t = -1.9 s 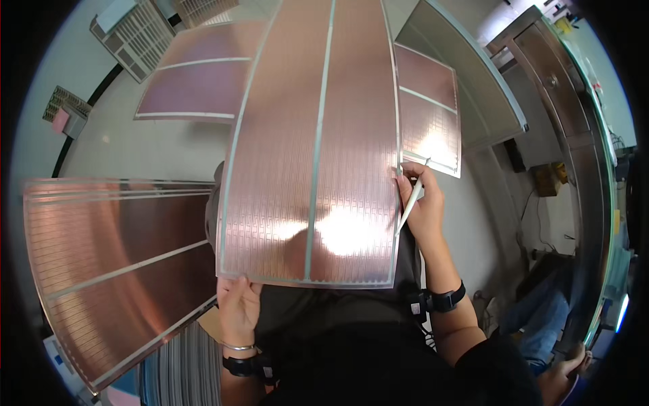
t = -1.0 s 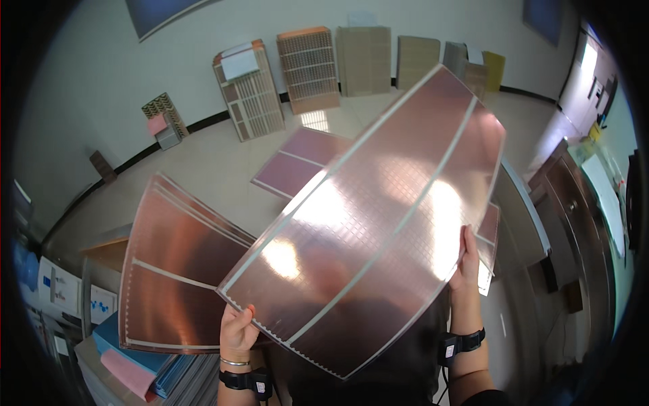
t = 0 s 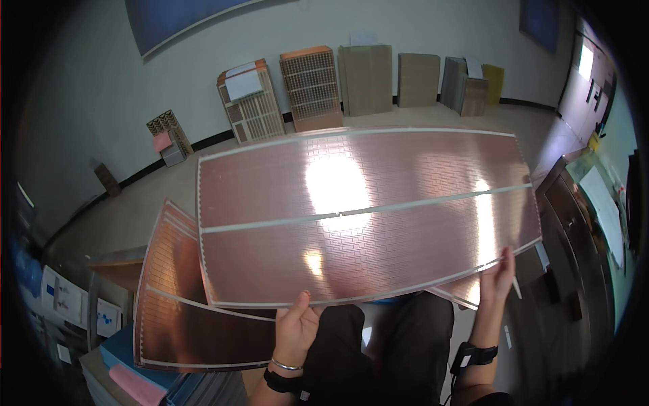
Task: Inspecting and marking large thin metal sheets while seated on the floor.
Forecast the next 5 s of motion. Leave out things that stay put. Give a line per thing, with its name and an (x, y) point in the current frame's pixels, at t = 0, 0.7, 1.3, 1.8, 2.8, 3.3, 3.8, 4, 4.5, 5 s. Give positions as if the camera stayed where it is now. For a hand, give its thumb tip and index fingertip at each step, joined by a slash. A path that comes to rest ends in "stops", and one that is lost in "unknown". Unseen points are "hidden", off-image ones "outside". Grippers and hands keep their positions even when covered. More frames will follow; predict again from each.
copper sheet with pale stripes: (367, 210) (406, 240) (406, 241) (395, 262) (418, 242) (404, 250) (405, 257) (410, 260) (418, 264) (425, 267)
white pen-shaped tool: (517, 287) (548, 333) (543, 336) (538, 323) (528, 333) (525, 327) (526, 326) (526, 328) (524, 326) (522, 324)
left hand: (305, 292)/(303, 278) (300, 291)/(293, 272) (298, 291)/(291, 270) (259, 290)/(258, 270) (337, 274)/(334, 255) (322, 269)/(322, 260) (322, 271)/(321, 263) (322, 272)/(320, 263) (319, 270)/(324, 268) (319, 267)/(328, 265)
right hand: (509, 249)/(505, 245) (550, 299)/(546, 292) (545, 306)/(541, 299) (531, 299)/(524, 300) (525, 310)/(519, 308) (525, 303)/(521, 290) (525, 301)/(521, 287) (526, 300)/(522, 287) (521, 298)/(517, 286) (519, 296)/(513, 286)

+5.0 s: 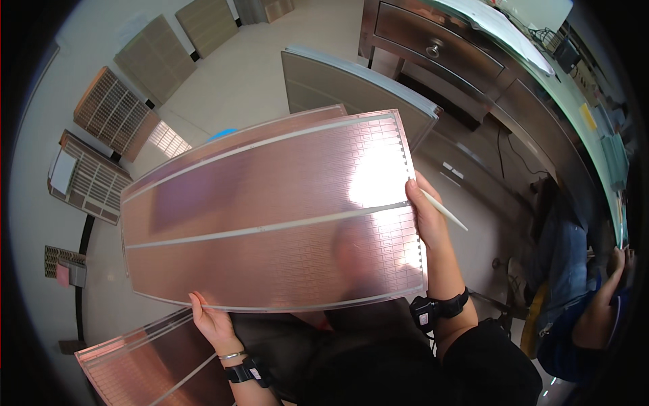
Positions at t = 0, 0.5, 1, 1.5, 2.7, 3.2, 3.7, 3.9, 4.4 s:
copper sheet with pale stripes: (262, 229) (256, 235) (257, 235) (255, 237) (206, 269) (236, 234) (237, 224) (236, 225) (242, 229)
white pen-shaped tool: (442, 209) (446, 219) (447, 220) (449, 223) (491, 222) (460, 230) (465, 231) stops
left hand: (190, 295)/(194, 288) (191, 298)/(194, 291) (192, 297)/(193, 290) (191, 301)/(194, 290) (93, 304)/(113, 257) (166, 309)/(162, 301) (182, 314)/(175, 293) (181, 313)/(176, 291) (181, 316)/(175, 297)
right hand: (412, 181)/(398, 169) (419, 186)/(404, 170) (421, 186)/(406, 171) (425, 189)/(408, 176) (428, 253)/(445, 237) (422, 240)/(428, 232) (442, 207)/(449, 181) (441, 208)/(449, 185) (441, 213)/(450, 193)

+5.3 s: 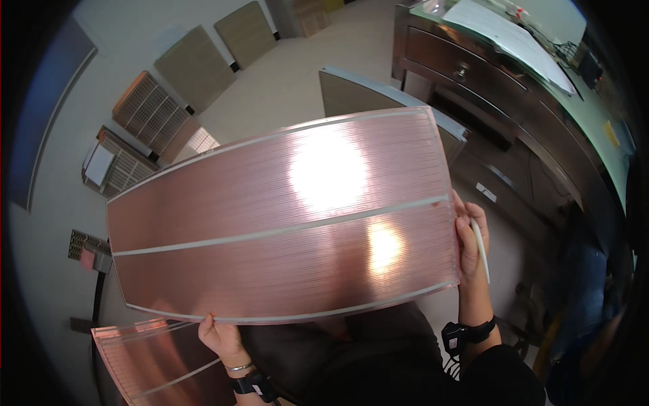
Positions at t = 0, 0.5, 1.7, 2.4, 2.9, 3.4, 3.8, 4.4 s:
copper sheet with pale stripes: (279, 231) (218, 250) (190, 285) (175, 332) (155, 371) (152, 384) (184, 378) (170, 368)
white pen-shaped tool: (480, 247) (480, 234) (505, 229) hidden hidden (68, 319) (131, 345) (423, 193)
left hand: (209, 320)/(203, 296) (219, 328)/(209, 302) (210, 338)/(197, 315) (218, 340)/(213, 322) (251, 346)/(250, 340) (269, 353)/(263, 346) (266, 371)/(262, 362) (248, 360)/(245, 348)
right hand: (461, 222)/(464, 205) (463, 208)/(454, 196) (491, 204)/(483, 203) unknown

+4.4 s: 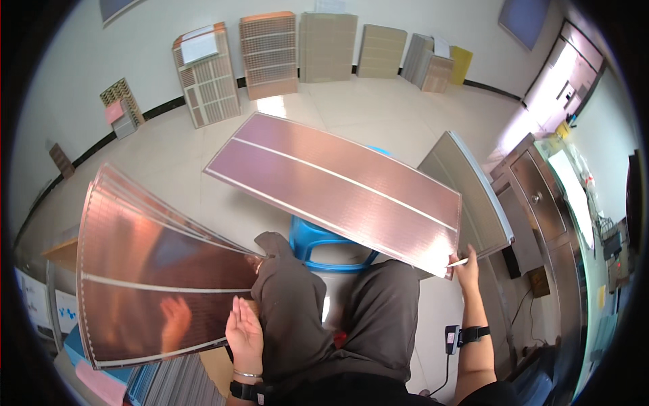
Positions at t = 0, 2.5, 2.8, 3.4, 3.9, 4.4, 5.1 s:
copper sheet with pale stripes: (340, 179) (353, 212) (349, 212) (346, 215) (353, 209) (365, 219) (351, 223)
white pen-shaped tool: (458, 263) (453, 326) (450, 327) (449, 330) (472, 297) (491, 310) hidden
left hand: (231, 312)/(235, 299) (267, 232)/(265, 220) (262, 233)/(263, 220) (254, 235)/(262, 228) (264, 237)/(265, 224) (243, 237)/(240, 216) (279, 255)/(272, 229)
right hand: (455, 256)/(470, 245) (440, 320)/(440, 294) (439, 321)/(438, 296) (437, 321)/(434, 302) (463, 281)/(455, 271) (489, 288)/(485, 284) (487, 312)/(483, 310)

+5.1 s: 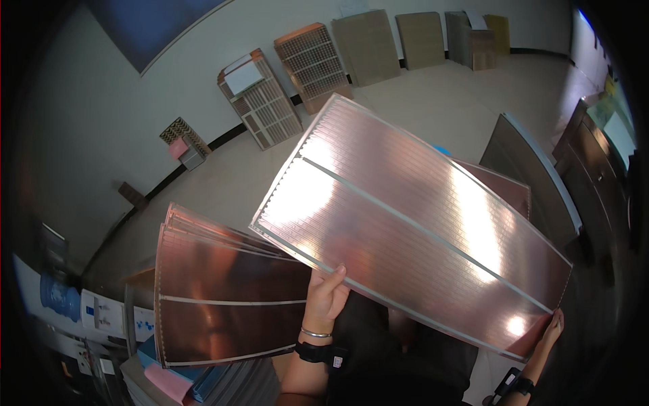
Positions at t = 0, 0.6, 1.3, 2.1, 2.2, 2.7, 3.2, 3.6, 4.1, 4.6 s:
copper sheet with pale stripes: (418, 228) (422, 223) (418, 225) (412, 239) (413, 237) (433, 213) (407, 232) (402, 244) (406, 245) (419, 226)
white pen-shaped tool: hidden hidden hidden hidden hidden (534, 332) (526, 323) (509, 315) (514, 262) (524, 247)
left hand: (342, 268)/(336, 244) (348, 282)/(340, 246) (355, 289)/(348, 254) (346, 300)/(343, 265) (342, 298)/(341, 261) (399, 273)/(394, 248) (380, 307)/(379, 289) (360, 306)/(351, 285) (344, 313)/(338, 284) (273, 299)/(300, 275)

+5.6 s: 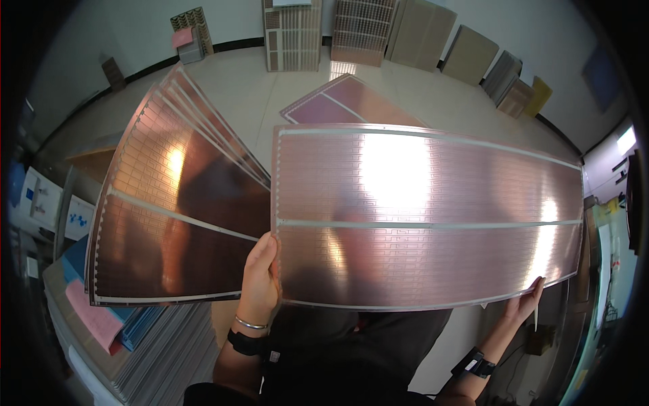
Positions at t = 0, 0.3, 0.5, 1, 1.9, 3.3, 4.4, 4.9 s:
copper sheet with pale stripes: (431, 224) (431, 229) (432, 231) (442, 233) (479, 238) (460, 241) (461, 247) (459, 247)
white pen-shaped tool: (535, 317) (533, 322) (532, 323) (530, 330) hidden (516, 347) (513, 347) (512, 351)
left hand: (271, 238)/(288, 229) (269, 240)/(285, 240) (270, 240)/(287, 240) (269, 229)/(285, 224) (263, 157)/(268, 151) (359, 221)/(363, 211) (345, 205)/(353, 203) (344, 207)/(353, 205)
right hand: (543, 280)/(539, 271) (542, 285)/(539, 280) (541, 287)/(539, 281) (543, 298)/(540, 289) (566, 328)/(567, 320) (522, 327)/(528, 315) (520, 325)/(523, 316) (517, 329)/(521, 322)

